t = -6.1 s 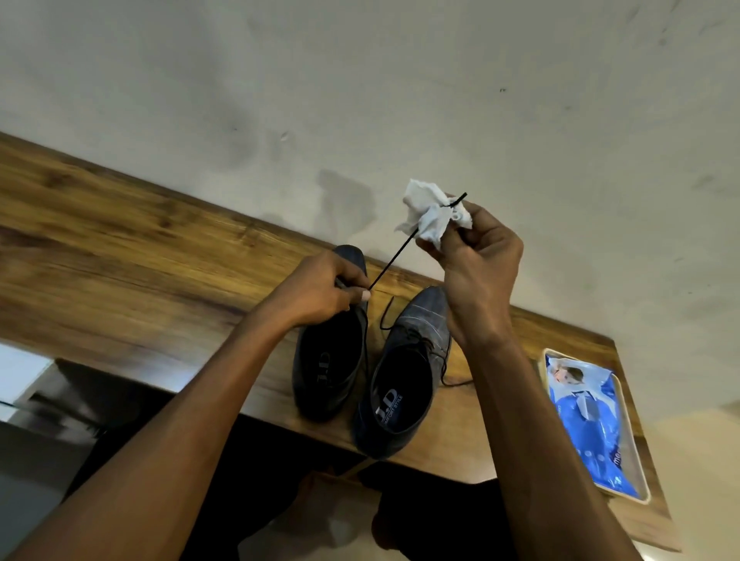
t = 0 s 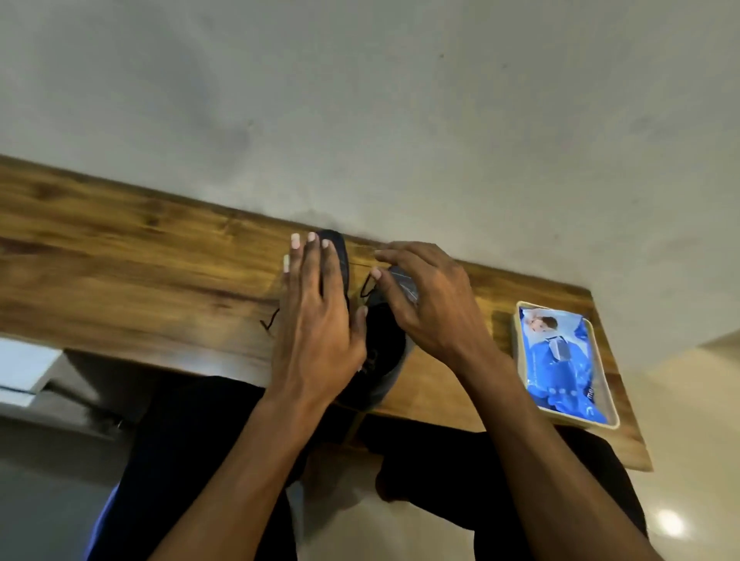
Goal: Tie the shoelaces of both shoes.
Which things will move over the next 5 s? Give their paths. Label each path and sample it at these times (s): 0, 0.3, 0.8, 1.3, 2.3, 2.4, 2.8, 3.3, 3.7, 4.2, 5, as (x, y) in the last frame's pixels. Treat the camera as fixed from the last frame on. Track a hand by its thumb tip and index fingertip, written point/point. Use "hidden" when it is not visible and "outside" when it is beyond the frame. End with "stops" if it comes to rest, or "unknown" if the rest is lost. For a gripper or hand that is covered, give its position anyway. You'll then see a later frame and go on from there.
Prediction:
dark grey dress shoe: (336, 272) (331, 307) (329, 307) (367, 318) (365, 299) stops
dark grey dress shoe: (386, 335) (389, 326) (388, 326) (425, 337) (423, 320) stops
black shoelace: (271, 320) (271, 320) (271, 320) (271, 320) (378, 287) (382, 284) (379, 272) (379, 285) (373, 291) (385, 267) (368, 282)
left hand: (357, 305)/(318, 242) (342, 306)/(308, 247) (308, 304)/(322, 276) (350, 310)/(366, 284) (371, 272)/(368, 280) (375, 268)/(370, 274) (372, 239)/(366, 240) (377, 287)/(361, 292) (362, 291)/(368, 290) (381, 261)/(382, 263) (369, 283)/(367, 285)
right hand: (377, 269)/(379, 253) (396, 288)/(403, 270) (405, 327)/(400, 287) (439, 339)/(432, 301) (393, 275)/(399, 303) (393, 263)/(395, 299) (432, 213)/(412, 227) (376, 288)/(383, 296) (375, 290)/(380, 295) (373, 281)/(363, 282) (368, 276)/(377, 275)

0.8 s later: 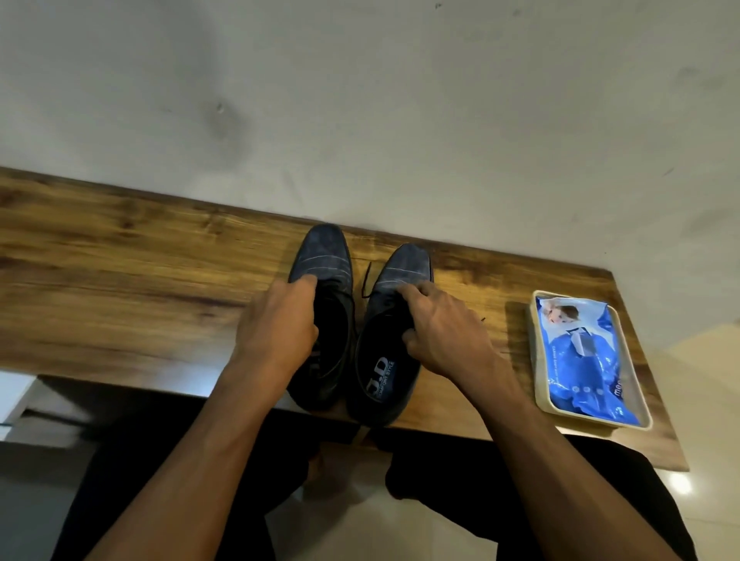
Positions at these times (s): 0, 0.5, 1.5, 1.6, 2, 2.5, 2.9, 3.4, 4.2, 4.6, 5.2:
dark grey dress shoe: (321, 318) (365, 332) (357, 325) stops
dark grey dress shoe: (391, 334) (434, 346) stops
black shoelace: (327, 289) (327, 289) (376, 297) (380, 293) (374, 281) (378, 289) (371, 296) (382, 269) (365, 287) (362, 288) (370, 290)
left hand: (299, 314)/(313, 280) (346, 319)/(363, 287) (367, 276)/(364, 285) (371, 271)/(365, 279) (366, 237)/(359, 239) (376, 290)/(358, 295) (359, 294)/(365, 293) (379, 260)/(379, 262) (366, 286)/(364, 288) stops
right hand: (409, 331)/(402, 286) (449, 342)/(439, 299) (393, 278)/(401, 309) (392, 264)/(396, 305) (436, 203)/(412, 221) (374, 290)/(383, 297) (373, 293)/(380, 297) (371, 283)/(360, 284) (365, 277)/(375, 276) (364, 291)/(364, 290) (377, 291)/(377, 293)

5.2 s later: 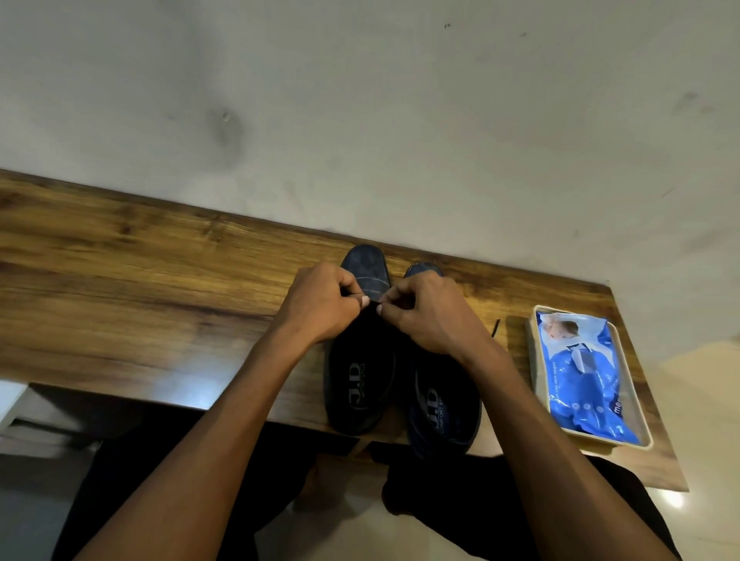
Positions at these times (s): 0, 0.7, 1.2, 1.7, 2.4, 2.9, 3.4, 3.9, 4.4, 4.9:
black shoelace: (372, 304) (375, 299) (364, 309) (346, 312) (354, 319) stops
left hand: (368, 296)/(366, 302) (367, 295)/(363, 297) (347, 304)/(341, 307) (335, 277)/(310, 299) (350, 288)/(311, 323) (329, 301)/(310, 320) (338, 296)/(313, 321) (324, 309)/(314, 325) (322, 282)/(311, 272) (311, 287)/(305, 275)
right hand: (380, 305)/(380, 307) (441, 247)/(447, 272) (432, 276)/(431, 311) (428, 280)/(439, 287) (360, 337)/(373, 335) (366, 304)/(383, 334) (369, 296)/(371, 303) (371, 302)/(373, 306) (377, 281)/(374, 283) (378, 281)/(376, 279)

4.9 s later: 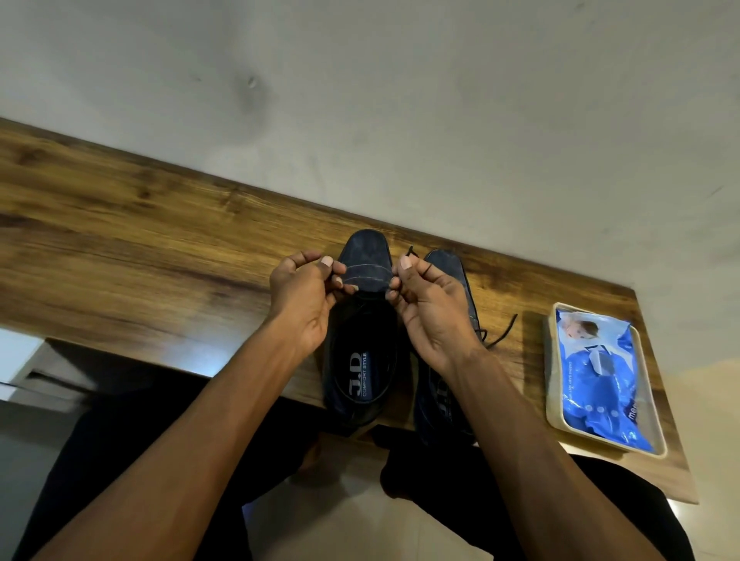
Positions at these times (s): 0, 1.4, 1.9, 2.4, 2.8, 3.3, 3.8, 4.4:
black shoelace: (369, 295) (373, 280) (368, 286) (373, 287) (373, 288) (378, 298) (379, 301) (372, 304)
left hand: (328, 265)/(323, 252) (365, 251)/(372, 226) (356, 297)/(363, 291) (373, 294)/(372, 294) (372, 294)/(369, 299) (372, 295)/(371, 300) (371, 295)/(372, 300) (353, 287)/(348, 293)
right hand: (398, 263)/(396, 261) (369, 289)/(371, 295) (369, 287)/(370, 294) (374, 286)/(374, 295) (377, 287)/(369, 283) (385, 289)/(387, 310) (381, 306)/(393, 309) (413, 323)/(416, 331)

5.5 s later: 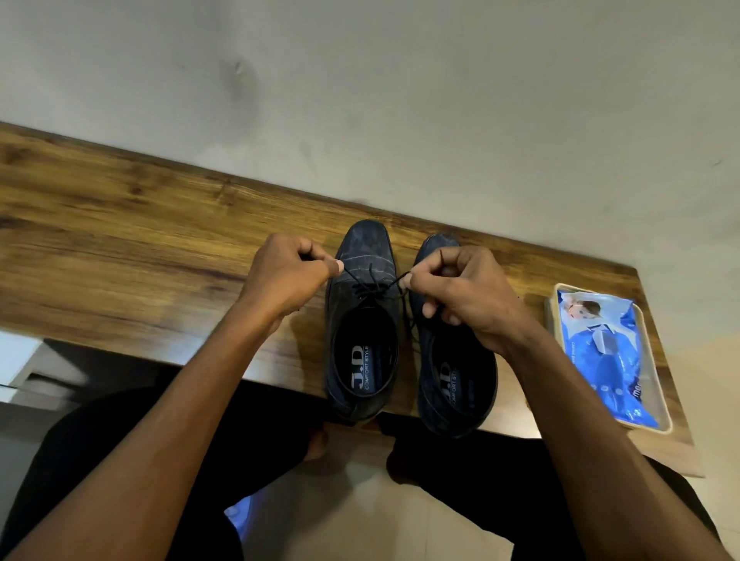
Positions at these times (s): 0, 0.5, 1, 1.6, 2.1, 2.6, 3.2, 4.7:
black shoelace: (372, 288) (369, 287) (371, 287) (360, 273) (358, 275) (381, 284) (358, 276) (383, 300)
left hand: (340, 262)/(337, 268) (334, 262)/(329, 270) (329, 259)/(326, 262) (359, 248)/(350, 256) (339, 244)/(336, 252) (377, 293)/(387, 264) (359, 297)/(365, 293) (370, 284)/(384, 293)
right hand: (405, 280)/(413, 280) (422, 306)/(425, 291) (425, 314)/(426, 297) (358, 276)/(366, 272) (366, 284)/(368, 289) (396, 293)/(401, 286) (356, 272)/(353, 273) (388, 312)/(385, 316)

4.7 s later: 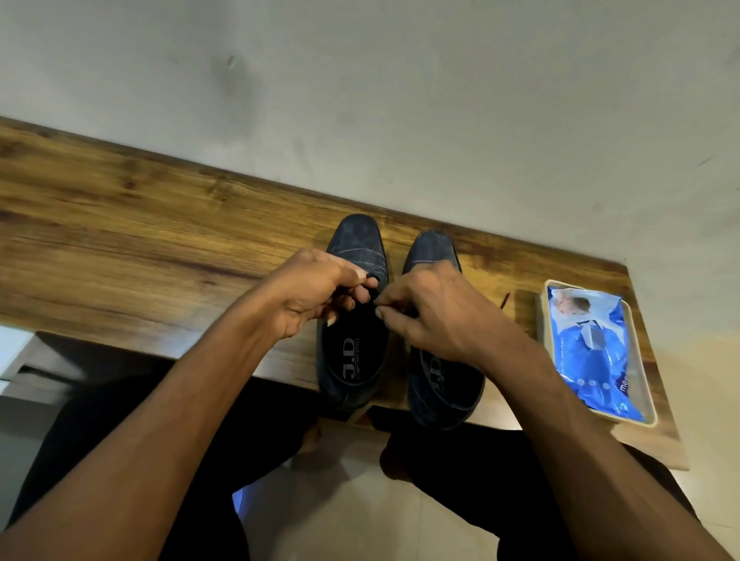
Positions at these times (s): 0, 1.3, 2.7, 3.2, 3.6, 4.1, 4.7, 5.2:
black shoelace: (373, 294) (365, 273) (366, 272) (370, 285) (370, 288) (388, 276) stops
left hand: (360, 277)/(374, 287) (361, 271)/(365, 277) (363, 269)/(369, 277) (349, 270)/(353, 272) (349, 271)/(351, 270) (399, 287)/(387, 277) (379, 281)/(376, 279) (381, 277)/(380, 278)
right hand: (377, 305)/(375, 310) (374, 275)/(363, 262) (370, 270)/(371, 276) (396, 290)/(403, 292) (399, 296)/(409, 301) (397, 269)/(401, 271) (397, 271)/(405, 259) (395, 264)/(393, 254)

